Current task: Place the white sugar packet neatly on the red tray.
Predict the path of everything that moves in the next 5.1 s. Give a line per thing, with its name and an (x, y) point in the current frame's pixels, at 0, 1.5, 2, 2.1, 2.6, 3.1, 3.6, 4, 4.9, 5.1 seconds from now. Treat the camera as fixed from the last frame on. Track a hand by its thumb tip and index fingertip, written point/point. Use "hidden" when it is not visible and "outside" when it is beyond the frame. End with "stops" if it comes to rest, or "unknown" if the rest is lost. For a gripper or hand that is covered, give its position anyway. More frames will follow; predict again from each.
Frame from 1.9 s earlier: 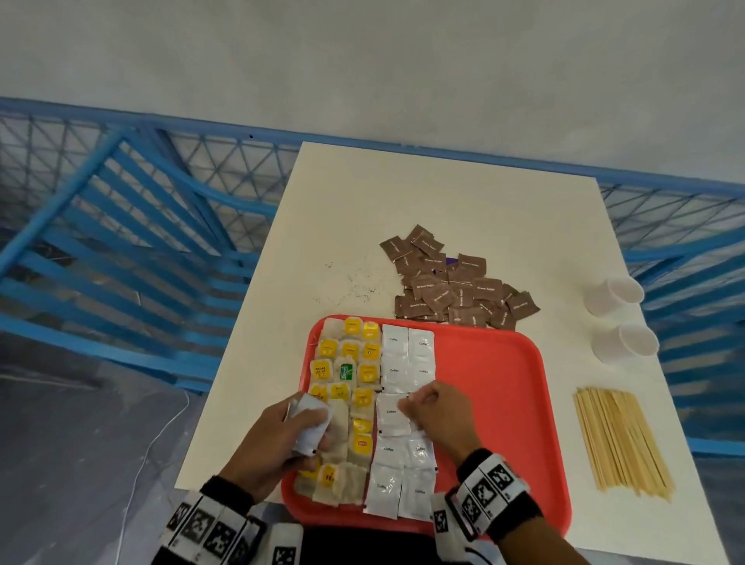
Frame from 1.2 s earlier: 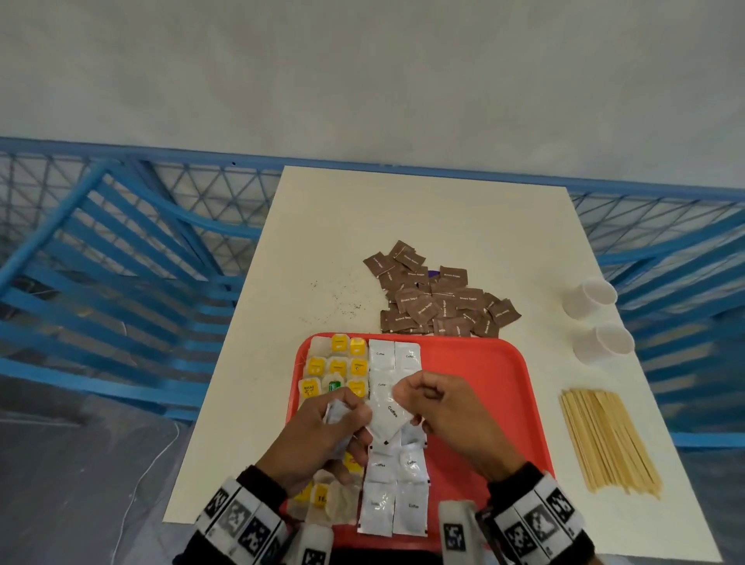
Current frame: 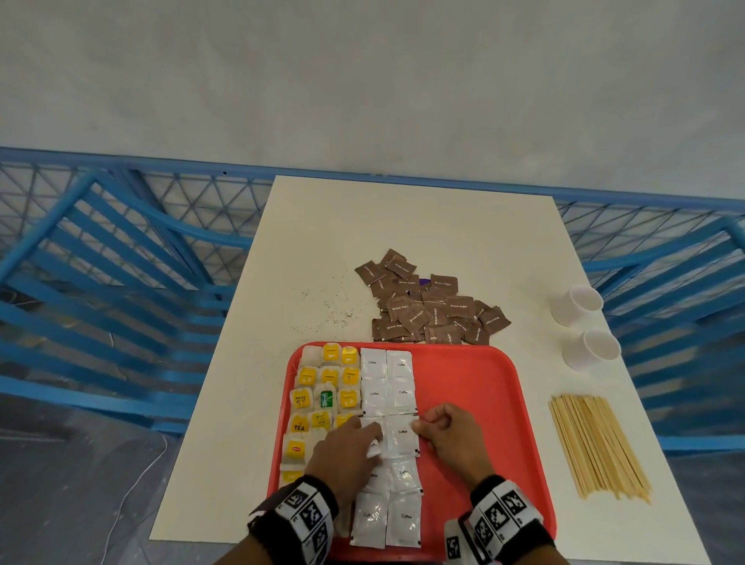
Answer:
stack of white sugar packets: (372, 446) (344, 385) (334, 384) (328, 378) (331, 375) (305, 441) (313, 442) (346, 450) (340, 409) (344, 412)
white sugar packet: hidden (373, 405) (381, 368) (378, 369) (389, 405) (378, 476) stops
left hand: (383, 448)/(384, 431) (368, 369)/(384, 384) (354, 358)/(369, 387) (356, 362)/(360, 383) (354, 369)/(351, 392) (329, 429)/(325, 454) (337, 427)/(337, 453) (373, 464)/(375, 461) (374, 402)/(376, 418) (378, 403)/(380, 416)
right hand: (414, 427)/(426, 427) (385, 391)/(386, 390) (396, 377)/(404, 387) (395, 375)/(402, 388) (397, 401)/(405, 413) (390, 482)/(402, 475) (388, 468)/(397, 469) (362, 436)/(368, 432) (396, 384)/(397, 398) (399, 394)/(399, 404)

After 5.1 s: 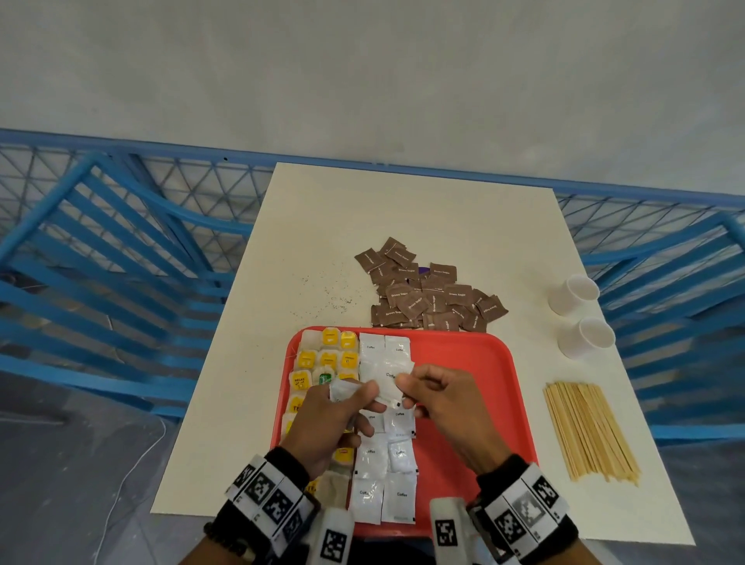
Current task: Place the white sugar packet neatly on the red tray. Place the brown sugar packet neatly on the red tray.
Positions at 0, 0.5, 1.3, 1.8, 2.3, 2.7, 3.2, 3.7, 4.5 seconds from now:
stack of white sugar packets: (343, 391) (331, 435) hidden hidden hidden hidden hidden hidden hidden
white sugar packet: (390, 388) (399, 458) stops
white sugar packet: hidden hidden (354, 431) (381, 421) (393, 463) (391, 492) (398, 494) stops
left hand: (376, 383)/(378, 397) (355, 434)/(352, 454) (344, 375)/(396, 410) (377, 420)/(369, 430) (371, 462)/(362, 470) (368, 499)/(361, 499) (372, 486)/(370, 491) (353, 332)/(348, 342) (391, 315)/(381, 312)
right hand: (397, 375)/(397, 384) (410, 464)/(418, 456) (369, 420)/(375, 421) (371, 392)/(371, 397) (403, 446)/(407, 452) (404, 486)/(409, 480) (401, 453)/(410, 454) (416, 300)/(408, 287) (440, 296)/(443, 293)

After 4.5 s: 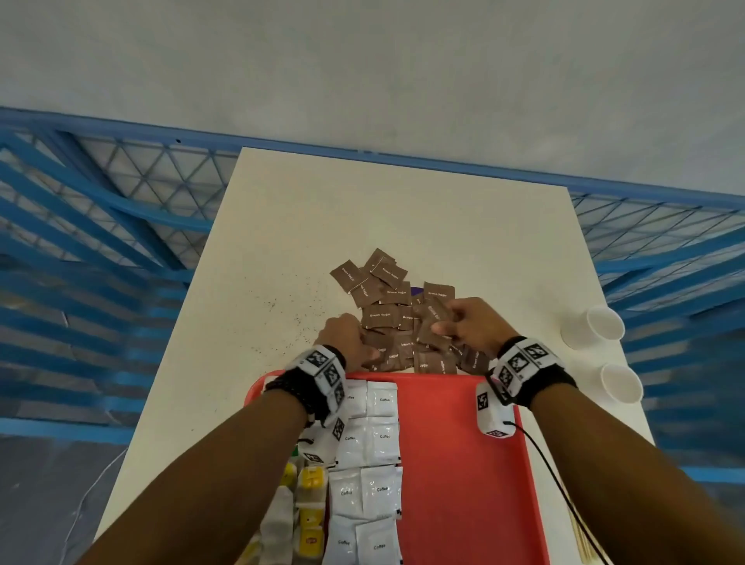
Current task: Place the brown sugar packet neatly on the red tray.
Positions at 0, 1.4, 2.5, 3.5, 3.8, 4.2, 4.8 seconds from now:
bunch of brown sugar packets: hidden (388, 321) (348, 480) (334, 514) (340, 506) (346, 509) (359, 495)
brown sugar packet: hidden hidden hidden (389, 524) (403, 512) (406, 506) (414, 498)
left hand: (376, 353)/(363, 349) (387, 297)/(382, 302) (357, 436)/(381, 450) (378, 502)/(356, 523) (391, 500)/(369, 505) (381, 480)/(381, 498) (400, 494)/(388, 513)
right hand: (435, 329)/(439, 325) (388, 340)/(394, 337) (344, 492)/(367, 494) (400, 484)/(416, 508) (449, 474)/(448, 505) (429, 509)/(441, 545) (423, 487)/(425, 486)

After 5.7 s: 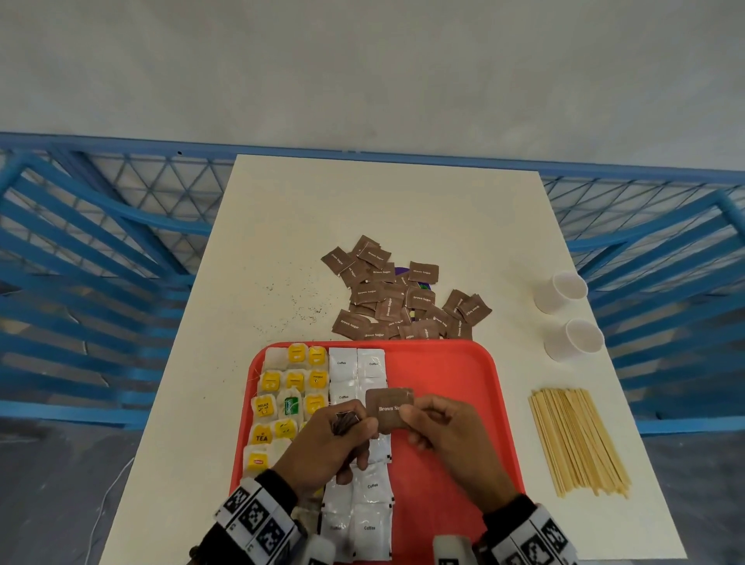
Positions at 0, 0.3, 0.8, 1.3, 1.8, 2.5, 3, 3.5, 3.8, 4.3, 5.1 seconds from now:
bunch of brown sugar packets: (346, 423) (320, 420) (303, 421) (347, 415) (333, 410) (355, 418) (344, 423) (347, 418) (364, 413) (349, 411) (340, 425)
brown sugar packet: (389, 409) (411, 362) (401, 364) stops
brown sugar packet: hidden hidden hidden (366, 445) (390, 416) (411, 398) (431, 360) stops
brown sugar packet: hidden hidden hidden hidden hidden hidden hidden hidden hidden (391, 434) (393, 415)
left hand: (380, 422)/(373, 439) (349, 412)/(354, 430) (329, 411)/(339, 431) (377, 414)/(384, 394) (370, 406)/(362, 424) (385, 416)/(379, 435) (373, 425)/(370, 437) (357, 399)/(375, 400) (370, 381)/(383, 385) (384, 404)/(377, 418) (377, 427)/(368, 447)
right hand: (402, 409)/(399, 417) (422, 364)/(422, 375) (419, 359)/(425, 368) (378, 414)/(382, 420) (408, 411)/(408, 424) (419, 399)/(419, 406) (437, 362)/(444, 371) (412, 365)/(414, 366) (372, 417)/(376, 410) (403, 404)/(408, 420) (412, 432)/(404, 416)

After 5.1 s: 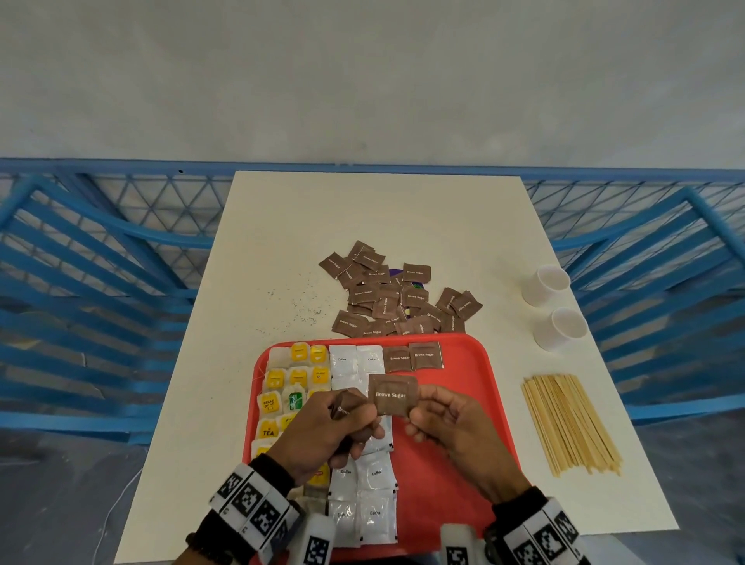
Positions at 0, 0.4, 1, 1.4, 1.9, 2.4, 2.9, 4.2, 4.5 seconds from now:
bunch of brown sugar packets: (343, 409) (341, 426) (337, 426) (352, 411) (373, 410) (348, 402) (346, 407) (354, 414) (363, 419)
brown sugar packet: (392, 395) (419, 383) (404, 384) stops
brown sugar packet: hidden hidden hidden hidden hidden (386, 424) (380, 402) (409, 402) (421, 399)
left hand: (378, 408)/(370, 429) (369, 424)/(364, 442) (362, 424)/(357, 443) (373, 416)/(371, 403) (406, 433)/(385, 400) (381, 390)/(380, 407) (368, 378)/(367, 399) (391, 411)/(385, 432) (395, 413)/(388, 436)
right hand: (411, 412)/(403, 399) (430, 384)/(427, 383) (415, 379)/(427, 390) (391, 385)/(393, 396) (388, 412)/(391, 410) (386, 413)/(393, 411) (400, 392)/(395, 396) (453, 380)/(443, 404) (432, 398)/(430, 404)

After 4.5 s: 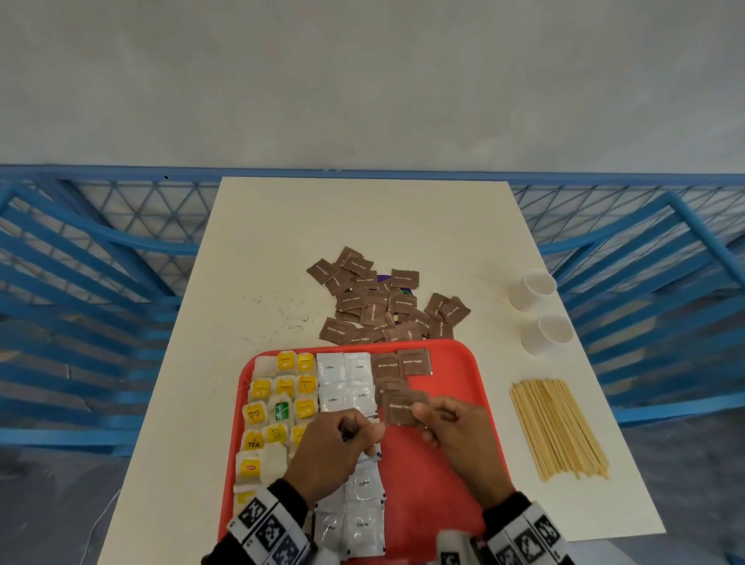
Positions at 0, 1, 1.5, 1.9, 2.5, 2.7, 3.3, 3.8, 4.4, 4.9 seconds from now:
bunch of brown sugar packets: (348, 430) (363, 413) (371, 405) (373, 423) (338, 432) (338, 425) hidden hidden hidden hidden
brown sugar packet: (406, 408) (418, 388) hidden hidden hidden hidden (418, 389) stops
brown sugar packet: hidden hidden hidden hidden (380, 411) (377, 404) (393, 439) (396, 423) (388, 431) (388, 431)
brown sugar packet: hidden hidden hidden hidden hidden hidden hidden hidden (355, 419) (379, 400)
left hand: (380, 422)/(373, 446) (382, 417)/(389, 413) (366, 348)/(408, 374) (386, 377)/(400, 404) (366, 385)/(372, 404) (360, 382)/(369, 400) (359, 425)/(366, 437) (352, 430)/(360, 444) (350, 389)/(380, 389) (370, 418)/(362, 438)
right hand: (418, 406)/(416, 413) (422, 384)/(439, 375) (390, 400)/(398, 401) (391, 404)/(393, 415) (391, 388)/(384, 397) (408, 382)/(393, 394) (406, 432)/(407, 439) (407, 423)/(411, 429) (379, 403)/(398, 424) (393, 402)/(392, 421)

